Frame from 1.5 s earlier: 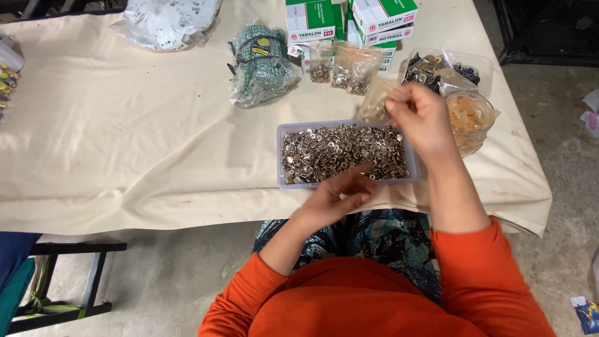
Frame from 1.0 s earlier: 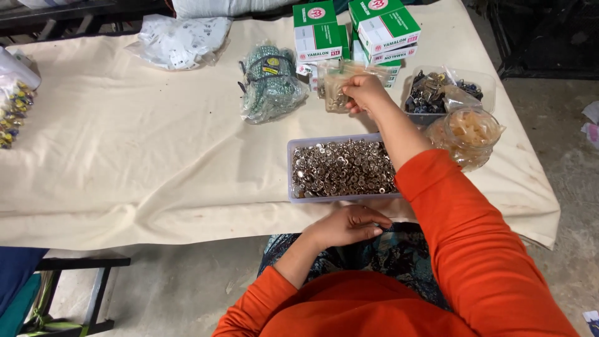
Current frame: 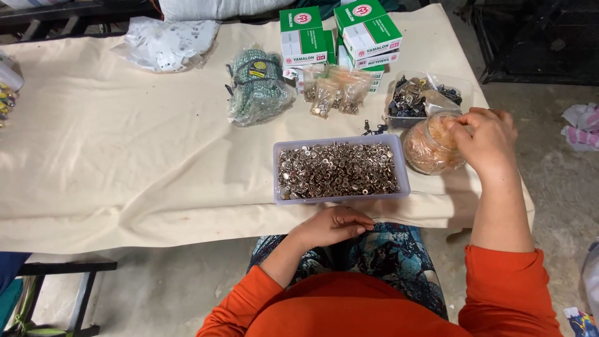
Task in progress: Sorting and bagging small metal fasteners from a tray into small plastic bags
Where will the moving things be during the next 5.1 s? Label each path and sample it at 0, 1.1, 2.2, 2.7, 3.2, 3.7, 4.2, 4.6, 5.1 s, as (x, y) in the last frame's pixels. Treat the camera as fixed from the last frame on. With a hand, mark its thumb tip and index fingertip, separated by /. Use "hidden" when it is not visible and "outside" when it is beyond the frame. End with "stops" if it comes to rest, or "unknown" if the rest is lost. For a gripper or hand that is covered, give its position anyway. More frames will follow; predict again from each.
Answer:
small clear plastic bag: hidden (378, 167) (390, 164) (364, 183) (366, 183) (357, 181) (349, 185) (342, 189) (335, 193)
left hand: (362, 231)/(373, 222) (364, 183)/(360, 152) (358, 181)/(340, 145) (361, 173)/(367, 169) (367, 180)/(374, 177) (361, 175)/(366, 169) (365, 192)/(372, 176) (364, 229)/(381, 201) (339, 204)/(346, 182)
right hand: (449, 123)/(455, 125) (410, 158)/(402, 166) (393, 164)/(395, 181) (395, 168)/(389, 159) (371, 178)/(368, 175) (368, 184)/(363, 175) (366, 203)/(361, 202) (346, 229)/(341, 233) (376, 170)/(369, 164)

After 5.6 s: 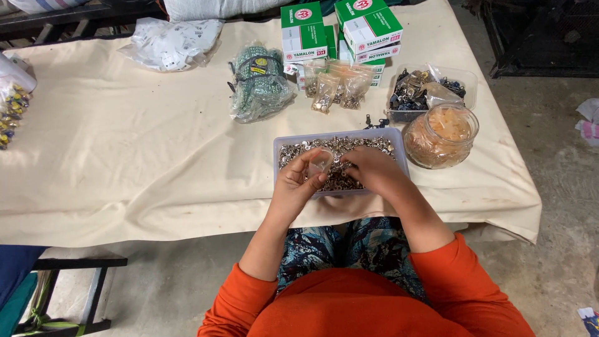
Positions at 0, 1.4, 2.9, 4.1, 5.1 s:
small clear plastic bag: (318, 164) (343, 165) stops
left hand: (327, 177)/(319, 149) (356, 177)/(347, 155) (358, 178)/(348, 156) (350, 175)/(340, 154) (356, 177)/(345, 164)
right hand: (348, 171)/(344, 161) (363, 152)/(357, 148) (358, 155)/(357, 149) (357, 160)/(355, 153) (364, 144)/(363, 145)

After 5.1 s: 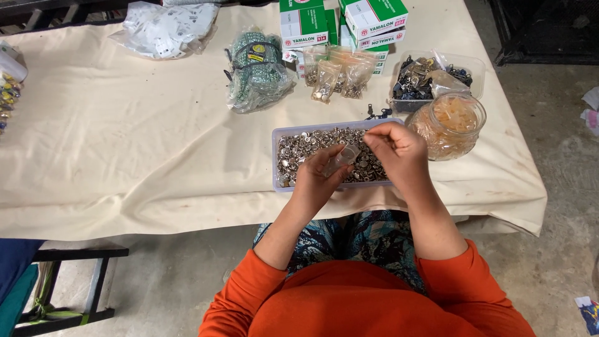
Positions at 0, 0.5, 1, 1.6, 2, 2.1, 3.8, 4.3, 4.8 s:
left hand: (357, 171)/(345, 157) (357, 171)/(347, 152) (347, 165)/(336, 147) stops
right hand: (366, 137)/(364, 138) (345, 149)/(347, 146) (349, 158)/(352, 155) (367, 136)/(366, 135) (350, 140)/(348, 142) (358, 135)/(353, 135) (409, 165)/(407, 118) unknown

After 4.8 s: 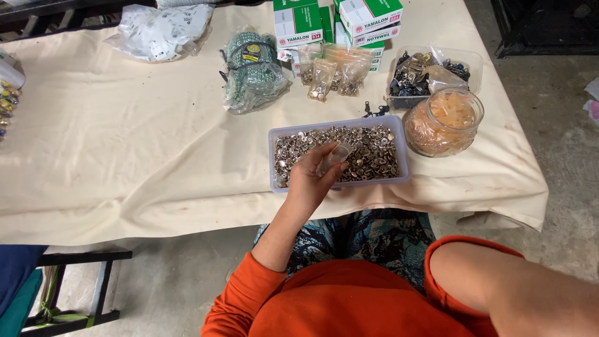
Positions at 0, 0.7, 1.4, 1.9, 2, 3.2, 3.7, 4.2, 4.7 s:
right hand: outside/(550, 230) (348, 146)/(348, 147) (351, 149)/(344, 144) (356, 144)/(349, 141) (352, 147)/(342, 144) (366, 139)/(363, 139) (350, 144)/(347, 140) (356, 161)/(357, 154) (360, 134)/(357, 134)

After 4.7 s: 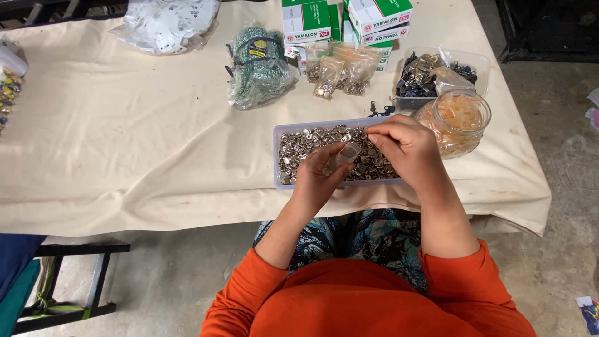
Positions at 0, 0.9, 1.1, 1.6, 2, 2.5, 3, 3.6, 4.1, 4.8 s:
left hand: (354, 168)/(345, 149) (354, 166)/(339, 162) (354, 166)/(341, 159) (357, 169)/(348, 149) (358, 171)/(350, 149) (350, 165)/(341, 143) (354, 166)/(344, 149) (357, 169)/(348, 151) (355, 168)/(346, 146) (354, 167)/(344, 145)
right hand: (367, 134)/(364, 134) (357, 160)/(360, 154) (363, 151)/(361, 146) (361, 147)/(357, 140) (353, 152)/(350, 143) (354, 150)/(354, 143) (372, 136)/(366, 133) (361, 145)/(354, 143) (359, 142)/(352, 142) (365, 142)/(361, 140)

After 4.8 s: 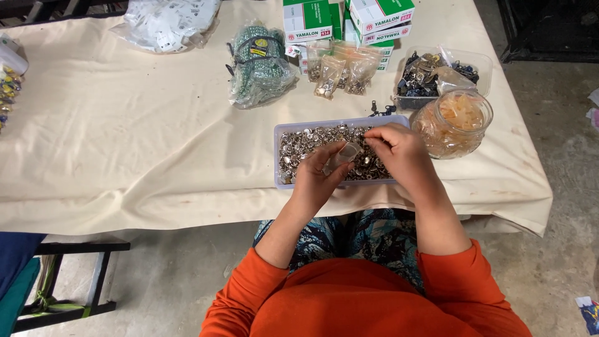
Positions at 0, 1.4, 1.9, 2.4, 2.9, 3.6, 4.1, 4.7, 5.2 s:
right hand: (366, 141)/(362, 138) (361, 150)/(363, 147) (359, 149)/(356, 146) (348, 167)/(355, 162) (364, 140)/(364, 138) (357, 154)/(357, 151) (365, 144)/(360, 141) (356, 142)/(346, 141) (345, 146)/(339, 144)

